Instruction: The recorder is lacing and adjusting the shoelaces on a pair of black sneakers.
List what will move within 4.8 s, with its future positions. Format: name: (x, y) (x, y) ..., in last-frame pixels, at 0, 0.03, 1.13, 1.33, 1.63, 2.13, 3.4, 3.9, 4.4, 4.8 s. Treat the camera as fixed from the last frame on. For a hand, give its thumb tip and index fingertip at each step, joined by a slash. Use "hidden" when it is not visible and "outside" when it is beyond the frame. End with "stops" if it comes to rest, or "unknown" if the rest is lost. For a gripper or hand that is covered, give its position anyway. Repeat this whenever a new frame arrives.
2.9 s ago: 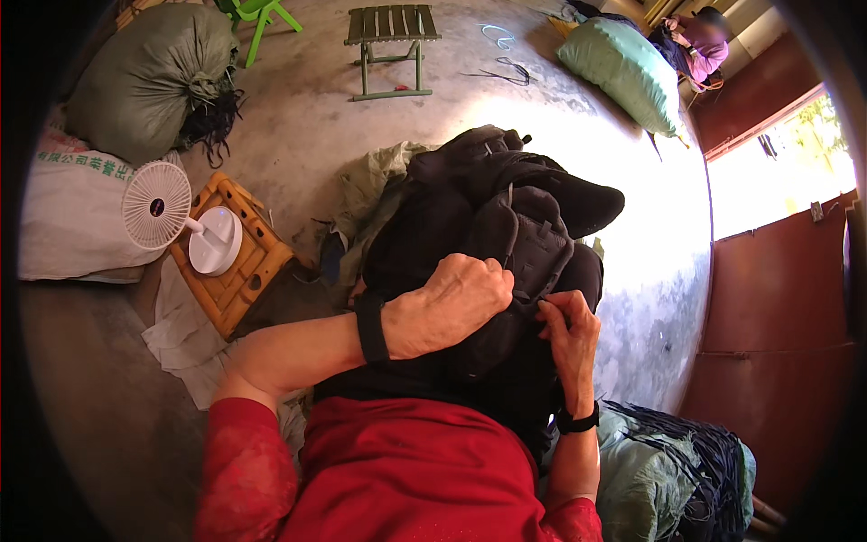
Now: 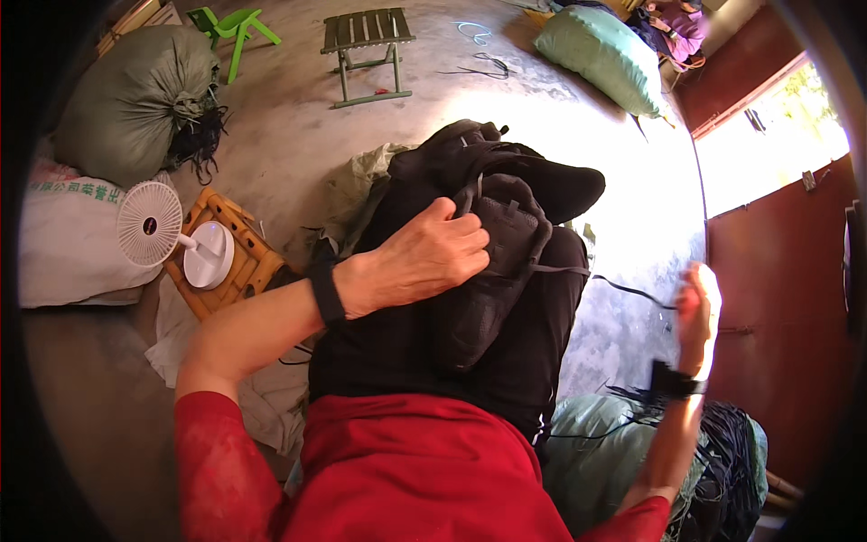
flat black shoelace: (593, 276) (593, 274) (541, 280) (538, 277) (523, 258) (648, 270) hidden (676, 288) (567, 292) (403, 230)
left hand: (468, 260)/(467, 259) (466, 259)/(460, 262) (474, 271)/(457, 255) (501, 261)/(488, 259) (531, 241)/(524, 240) (486, 276)/(477, 274) (468, 253)/(464, 243) (560, 291)/(575, 272) (377, 157)/(384, 162) (148, 100)/(157, 88)
right hand: (697, 277)/(692, 272) (666, 265)/(660, 262) (537, 295)/(530, 286) (533, 288)/(524, 279) (504, 255)/(490, 254) (787, 261)/(782, 252) unknown

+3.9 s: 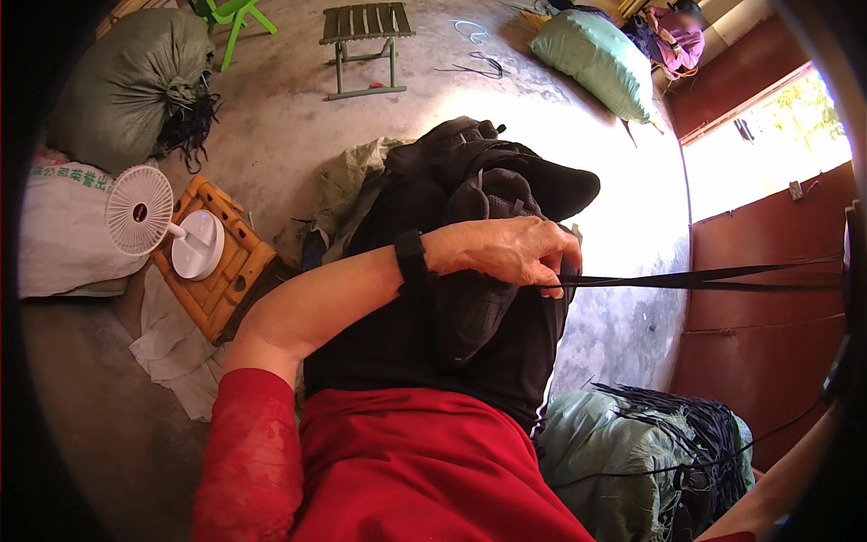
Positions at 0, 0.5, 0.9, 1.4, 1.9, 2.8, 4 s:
flat black shoelace: (664, 280) (553, 287) (396, 224) (497, 271) (500, 268) (507, 271) (529, 279)
left hand: (555, 283)/(567, 266) (378, 150)/(384, 155) (145, 82)/(155, 70) (436, 229)/(442, 225) (464, 247)/(458, 248) (478, 240)/(468, 238) (475, 252)/(470, 248)

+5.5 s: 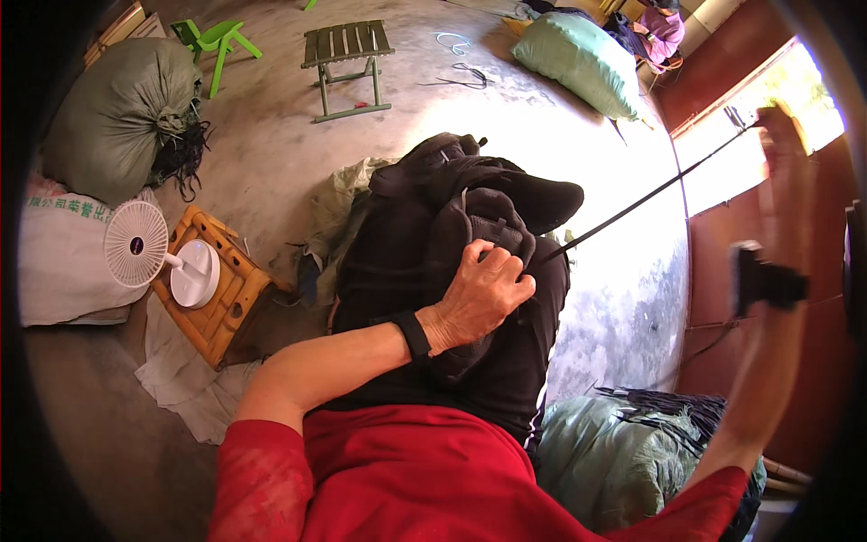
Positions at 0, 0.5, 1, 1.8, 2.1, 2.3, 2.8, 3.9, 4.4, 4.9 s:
flat black shoelace: (630, 210) (639, 292) (543, 275) (536, 274) (526, 290) (533, 284) (535, 282) (658, 285) (663, 273) (627, 282)
left hand: (527, 289)/(545, 283) (460, 259)/(470, 253) (461, 265)/(456, 266) (456, 266)/(451, 260) (446, 280)/(449, 267) (452, 272)/(447, 265) (476, 261)/(465, 259) (466, 286)/(476, 269) (471, 278)/(472, 270) (468, 271)/(467, 270)
right hand: (794, 141)/(779, 126) (782, 279)/(775, 275) (571, 285)/(561, 283) (537, 296)/(527, 292) (535, 300)/(525, 295) (526, 302)/(516, 298) (528, 302)/(518, 296) (799, 309)/(813, 290) (834, 259)/(832, 241) (779, 232)/(769, 218)

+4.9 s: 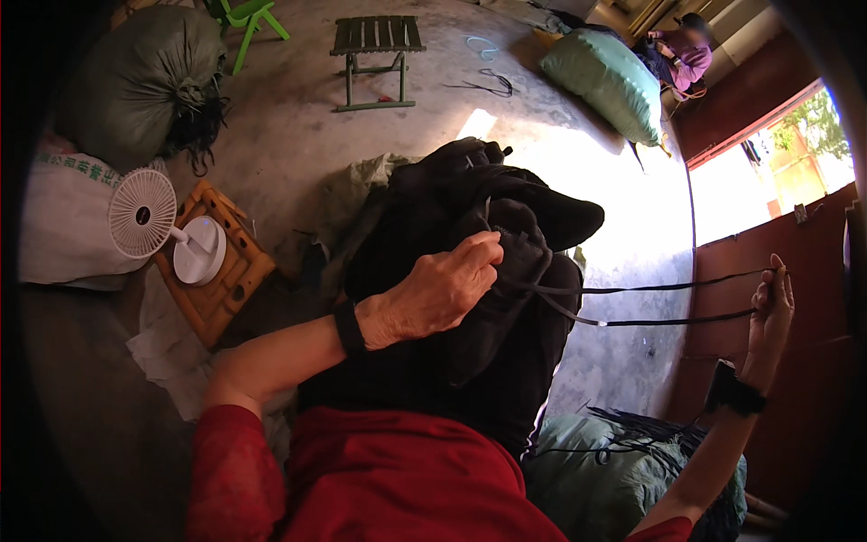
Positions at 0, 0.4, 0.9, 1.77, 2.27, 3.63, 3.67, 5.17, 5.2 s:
flat black shoelace: (630, 304) (632, 302) (621, 282) (649, 290) (668, 321) (497, 291) (497, 291) (560, 327) (559, 326)
left hand: (481, 279)/(480, 278) (479, 285)/(485, 277) (483, 294)/(502, 287) (492, 271)/(482, 262) (545, 298)/(539, 287) (231, 163)/(239, 154) (226, 176)/(234, 167) (501, 302)/(512, 287) (501, 300)/(512, 286)
right hand: (782, 270)/(774, 255) (783, 276)/(776, 263) (760, 273)/(754, 260) (831, 308)/(830, 291) unknown

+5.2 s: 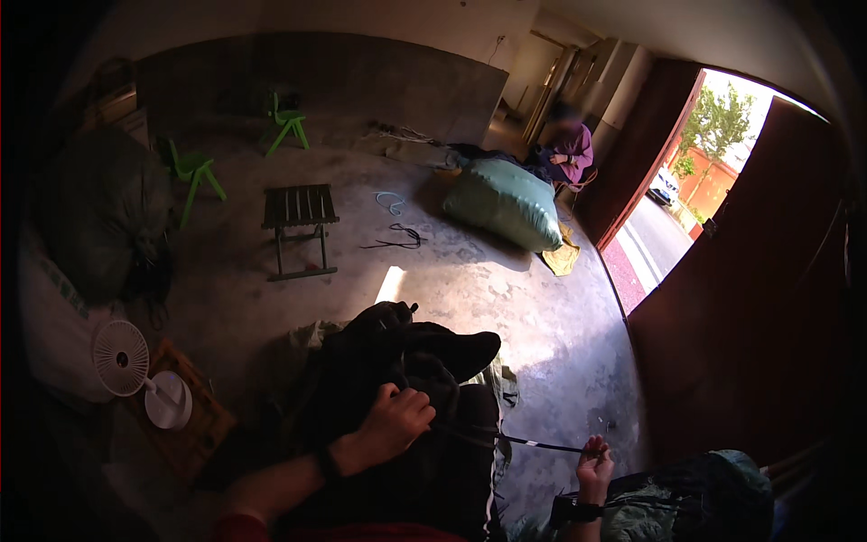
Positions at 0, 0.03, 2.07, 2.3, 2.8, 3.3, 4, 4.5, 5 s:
black sneaker: (410, 427) (410, 427) (427, 418) (425, 418) (425, 416) (418, 416) (411, 424) stops
flat black shoelace: (501, 438) (501, 437) (445, 422) (441, 419) (434, 417) (421, 411) (395, 437) (366, 368) (411, 425)
left hand: (425, 430)/(430, 417) (425, 429)/(429, 416) (426, 391)/(422, 371) (432, 391)/(425, 382) (438, 394)/(428, 388) (435, 391)/(431, 385) (395, 403)/(401, 395) (313, 302)/(328, 303) (331, 364)/(331, 341)
right hand: (610, 445)/(607, 442) (609, 448)/(606, 445) (445, 428)/(448, 422) (440, 422)/(447, 420) (430, 421)/(439, 425) (419, 415)/(432, 420) outside (412, 501)/(402, 495) (546, 434)/(540, 431)

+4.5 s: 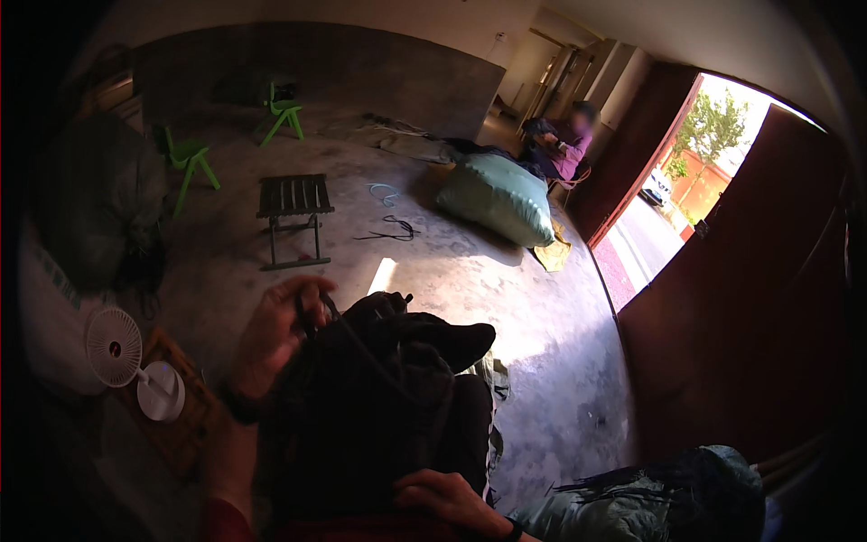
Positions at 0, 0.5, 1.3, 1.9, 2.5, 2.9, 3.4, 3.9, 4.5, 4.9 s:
flat black shoelace: (366, 355) (408, 414) stops
black sneaker with tied laces: hidden hidden (480, 375) (480, 378) (535, 432) (518, 454) (507, 461) (501, 463) (496, 466) (468, 478)
left hand: (313, 289)/(328, 291) (327, 353)/(328, 331) (403, 335)/(399, 325) (418, 345)/(417, 335) (432, 390)/(441, 363) (480, 446)/(495, 453) (476, 453)/(487, 448) (478, 453)/(489, 452) (476, 454)/(488, 453) (428, 448)/(440, 445)
right hand: (409, 492)/(399, 485) (539, 426)/(533, 423) (489, 428)/(484, 427) (463, 406)/(467, 406) (561, 439)/(561, 423) (561, 453)/(551, 430) (538, 454)/(530, 433) (517, 462)/(513, 444) (500, 463)/(502, 449) (505, 472)/(512, 463)

